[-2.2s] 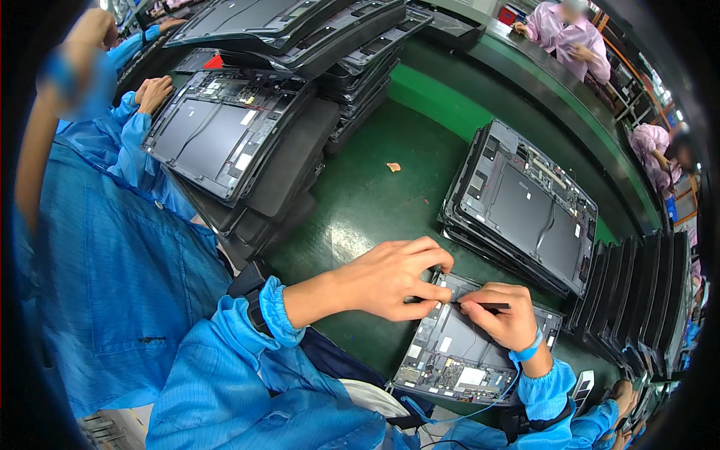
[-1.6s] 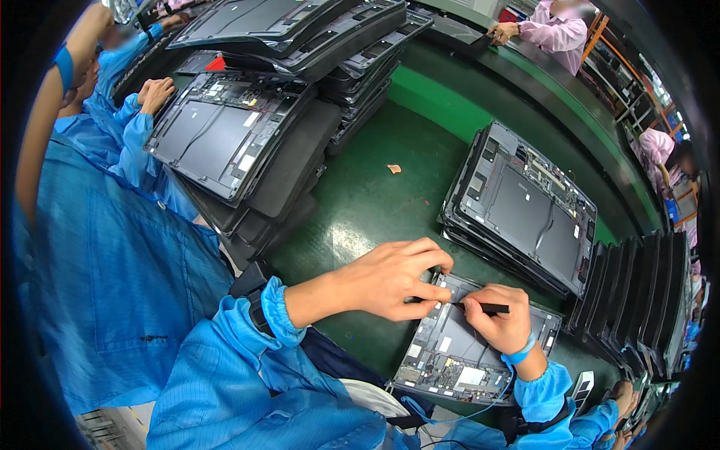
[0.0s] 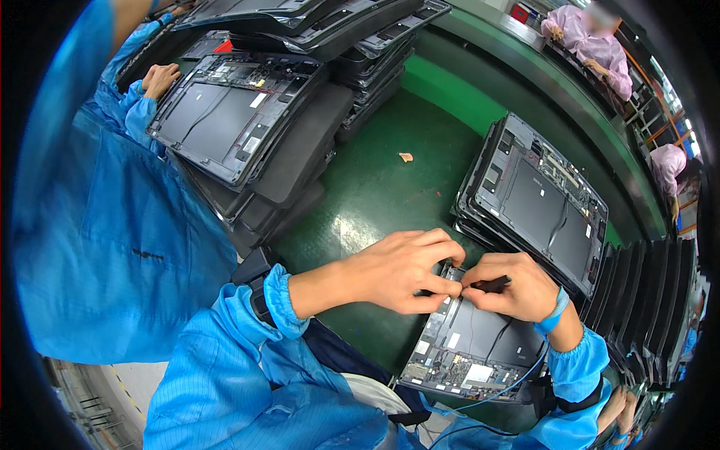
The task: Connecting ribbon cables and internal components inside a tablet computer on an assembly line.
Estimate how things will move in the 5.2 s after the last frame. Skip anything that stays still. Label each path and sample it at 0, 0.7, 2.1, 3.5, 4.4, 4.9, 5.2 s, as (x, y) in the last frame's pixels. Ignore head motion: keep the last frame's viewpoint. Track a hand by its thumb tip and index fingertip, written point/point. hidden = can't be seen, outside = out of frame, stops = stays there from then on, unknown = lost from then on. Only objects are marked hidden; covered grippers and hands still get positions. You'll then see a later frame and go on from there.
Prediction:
black plastic pry tool: (488, 286) (498, 300) (503, 298) (496, 311) (496, 339) (489, 330) (482, 335)
left hand: (440, 295)/(452, 292) (441, 300)/(454, 297) (444, 300)/(450, 294) (442, 296)/(455, 291) (437, 315)/(457, 302) stops
right hand: (468, 297)/(466, 288) (474, 301)/(476, 300) (479, 300)/(481, 299) (476, 300)/(478, 311) (475, 319)/(474, 328) (467, 317)/(474, 319) (464, 318)/(472, 322)

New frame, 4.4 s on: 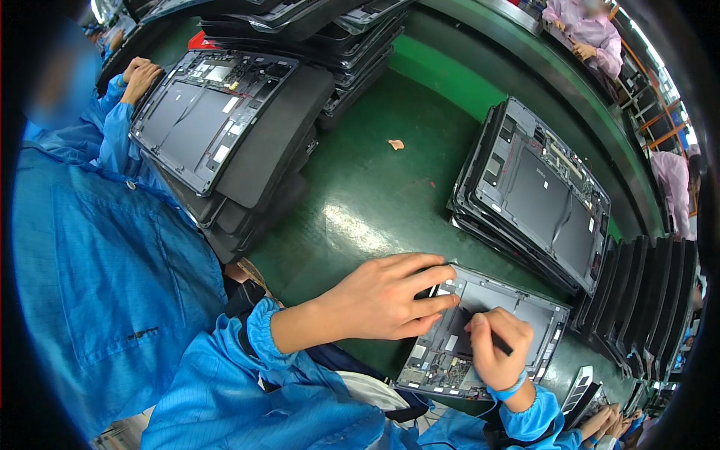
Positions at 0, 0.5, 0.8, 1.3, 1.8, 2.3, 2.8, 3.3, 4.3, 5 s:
black plastic pry tool: (495, 339) (487, 329) (480, 334) (487, 334) (473, 360) (466, 374) (479, 365) (471, 366) (492, 382) (490, 380)
left hand: (433, 314)/(454, 301) (431, 314)/(453, 301) (430, 312)/(453, 299) (430, 311)/(452, 300) (431, 309)/(454, 299) (433, 313)/(455, 298) (425, 350)/(452, 332) (425, 348)/(451, 331) (416, 362)/(443, 348) (414, 360)/(429, 349)
right hand: (473, 318)/(471, 327) (465, 315)/(471, 317) (462, 316)/(470, 320) (468, 312)/(472, 329) (456, 335)/(462, 351) (450, 349)/(460, 365) (460, 347)/(462, 359) (453, 349)/(459, 360) (475, 363)/(482, 376) (473, 362)/(480, 376)

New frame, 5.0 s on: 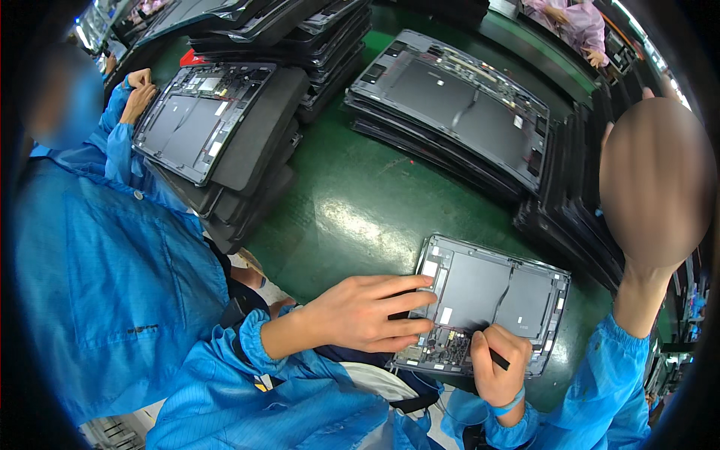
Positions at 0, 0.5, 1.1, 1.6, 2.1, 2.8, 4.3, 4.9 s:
open tablet chassis: (484, 309) (490, 311) (460, 334) (359, 296) (199, 115) (184, 124) stops
open tablet chassis: (452, 105) (452, 105) (452, 105) (452, 105) (452, 105) (452, 105) (444, 316) (472, 297)
black plastic pry tool: (495, 355) (496, 358) (512, 378) hidden hidden (502, 336) hidden hidden
left hand: (413, 338)/(427, 325) (415, 330)/(428, 321) (460, 318)/(442, 284) (304, 305)/(297, 259) (148, 129)/(130, 168) (404, 85)/(356, 54) (239, 326)/(273, 277) (401, 242)/(383, 187)
right hand: (476, 338)/(484, 353) (479, 335)/(484, 350) (521, 357)/(503, 356) (535, 359)/(537, 323) (473, 332)/(469, 324) (494, 321)/(468, 327) (490, 345)/(479, 327) (561, 295)/(553, 294)

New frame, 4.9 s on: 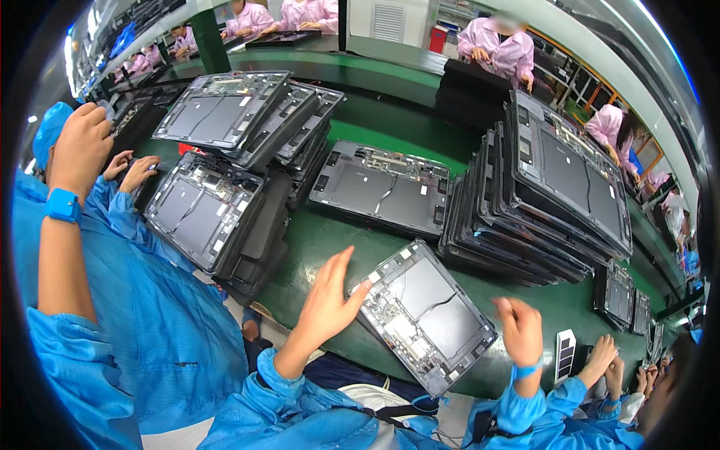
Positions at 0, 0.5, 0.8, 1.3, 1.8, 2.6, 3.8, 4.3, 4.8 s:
open tablet chassis: (423, 315) (435, 332) stops
black plastic pry tool: hidden hidden (504, 359) (456, 357) (427, 371) (442, 359) (441, 364) (442, 362) (428, 340)
left hand: (366, 284)/(350, 249) (376, 369)/(370, 329) (393, 337)/(400, 327) (402, 338)/(411, 328) (399, 357)/(400, 351) (377, 351)/(388, 327) (369, 356)/(379, 349) (371, 353)/(382, 346) (375, 317)/(378, 305)
right hand: (501, 303)/(498, 304) (501, 326)/(506, 314) (509, 337)/(486, 354) (441, 357)/(436, 342) (414, 366)/(416, 357) (422, 355)/(427, 352) (421, 357)/(426, 354) (422, 356)/(426, 352) (412, 320)/(411, 311)

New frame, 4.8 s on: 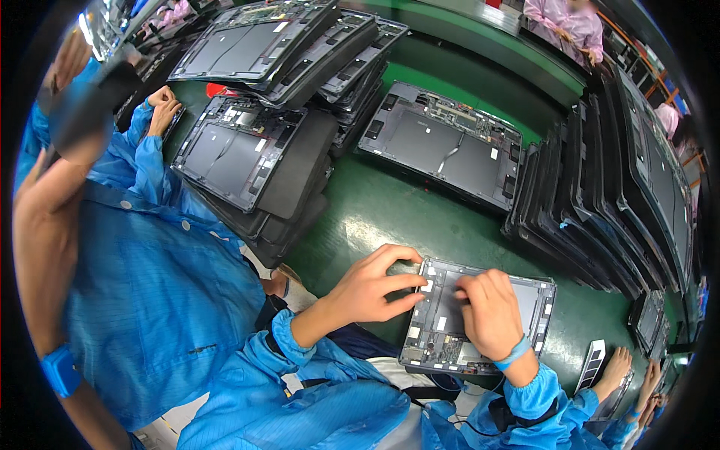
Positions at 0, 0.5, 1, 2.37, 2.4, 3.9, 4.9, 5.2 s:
black plastic pry tool: (471, 328) (460, 300) (459, 295) (468, 284) (469, 283) (476, 274) stops
right hand: (459, 304)/(460, 294) (456, 297)/(457, 293) (461, 299)/(465, 295) (453, 291)/(448, 283) (452, 290)/(448, 282) (454, 280)/(454, 275) stops

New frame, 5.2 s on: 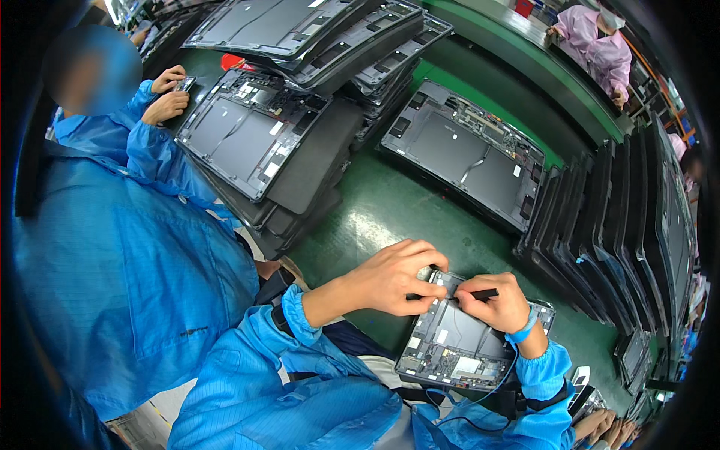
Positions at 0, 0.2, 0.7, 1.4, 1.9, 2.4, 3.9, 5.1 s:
black plastic pry tool: (478, 294) (478, 298) (475, 317) (464, 340) (472, 325) (452, 339) (449, 357) (489, 306)
left hand: (428, 299)/(439, 296) (428, 298)/(439, 295) (429, 298)/(443, 294) (430, 310)/(447, 298) (430, 312)/(440, 300) (432, 313)/(441, 299) (421, 317)/(442, 302) (425, 316)/(439, 302)
right hand: (459, 298)/(458, 293) (457, 300)/(459, 297) (456, 307)/(460, 312) (450, 319)/(455, 331) (454, 310)/(458, 316) (444, 322)/(454, 332) (437, 345)/(448, 351) (471, 306)/(467, 298)

